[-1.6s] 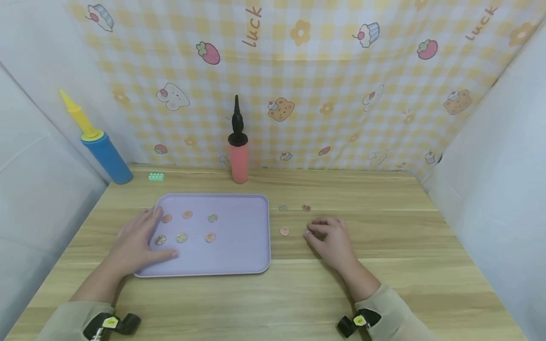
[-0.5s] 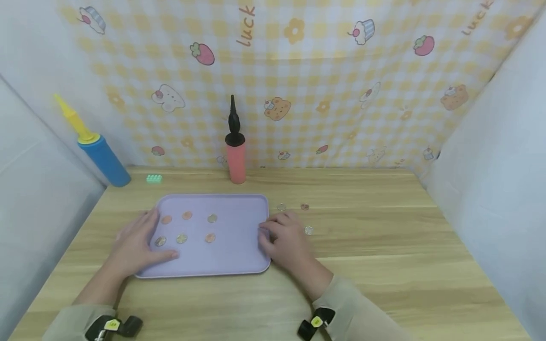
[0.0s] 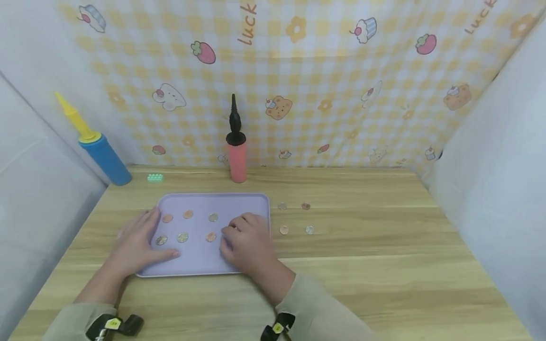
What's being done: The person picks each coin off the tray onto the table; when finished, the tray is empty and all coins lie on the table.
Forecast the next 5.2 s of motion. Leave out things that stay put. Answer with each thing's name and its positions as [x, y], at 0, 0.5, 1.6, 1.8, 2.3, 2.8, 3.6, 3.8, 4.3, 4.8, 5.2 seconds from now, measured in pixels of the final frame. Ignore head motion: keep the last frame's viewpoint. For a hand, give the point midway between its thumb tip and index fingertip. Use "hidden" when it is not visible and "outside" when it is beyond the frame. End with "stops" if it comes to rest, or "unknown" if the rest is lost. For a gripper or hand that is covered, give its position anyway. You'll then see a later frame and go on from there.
copper coin: [211, 237] [211, 237] [212, 240] [213, 242] [211, 245] [209, 246] [210, 245] [212, 243] [209, 245] [223, 244] [244, 242]
right hand: [219, 236] [214, 236] [205, 241] [205, 244] [205, 246] [198, 249] [201, 245] [203, 245] [200, 249] [214, 248] [236, 246]

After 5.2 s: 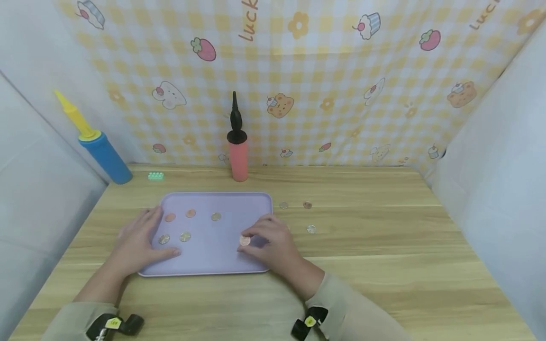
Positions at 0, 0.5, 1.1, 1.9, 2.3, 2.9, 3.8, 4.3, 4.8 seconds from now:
copper coin: [245, 241] [286, 220] [328, 205] [335, 206] [333, 207] hidden hidden [334, 205] [334, 205]
right hand: [236, 245] [278, 224] [321, 207] [331, 205] [332, 206] [332, 205] [332, 200] [268, 216] [235, 223]

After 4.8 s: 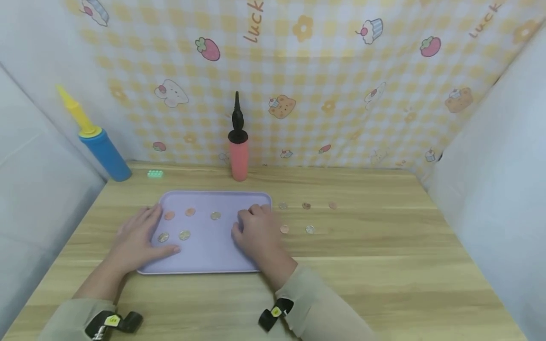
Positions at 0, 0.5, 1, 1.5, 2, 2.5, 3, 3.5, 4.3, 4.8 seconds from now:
gold coin: [216, 216] [216, 216] [223, 223] [222, 227] [220, 228] [222, 227] [225, 222] [224, 224] [231, 226] [254, 223]
right hand: [235, 222] [208, 222] [216, 226] [215, 231] [212, 225] [213, 228] [217, 222] [215, 225] [221, 228] [246, 223]

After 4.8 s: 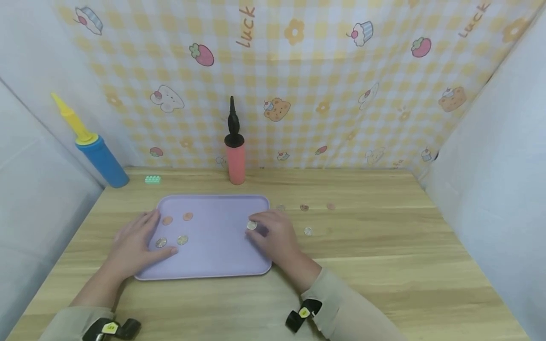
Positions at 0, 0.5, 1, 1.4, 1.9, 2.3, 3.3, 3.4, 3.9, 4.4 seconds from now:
gold coin: [252, 225] [281, 224] [317, 225] [343, 227] [336, 228] stops
right hand: [244, 226] [273, 226] [311, 228] [337, 230] [331, 231] [331, 232] [329, 230] [329, 231] [315, 229] [270, 237]

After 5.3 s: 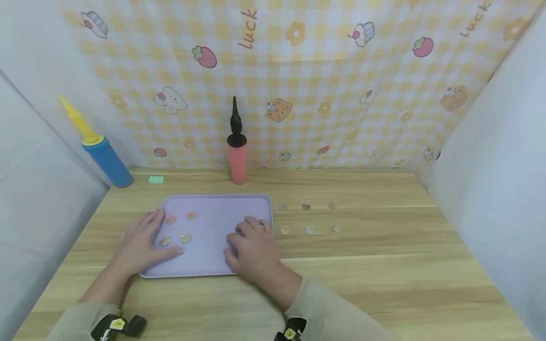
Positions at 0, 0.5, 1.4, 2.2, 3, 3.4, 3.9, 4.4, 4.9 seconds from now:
gold coin: [186, 239] [186, 239] [187, 243] [193, 247] [190, 243] [191, 240] [195, 239] [193, 247] [205, 248]
right hand: [225, 247] [201, 243] [183, 245] [185, 250] [181, 245] [182, 242] [184, 240] [183, 251] [196, 253]

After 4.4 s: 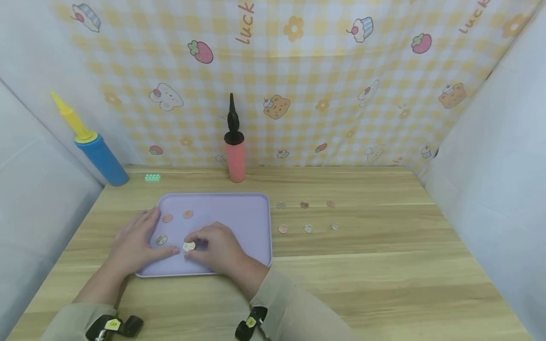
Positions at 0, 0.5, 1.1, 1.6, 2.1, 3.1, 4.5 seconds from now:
gold coin: [189, 246] [203, 247] [225, 240] [241, 233] [265, 224] [351, 202] [354, 205]
right hand: [179, 250] [193, 252] [217, 242] [233, 235] [258, 227] [347, 202] [352, 205]

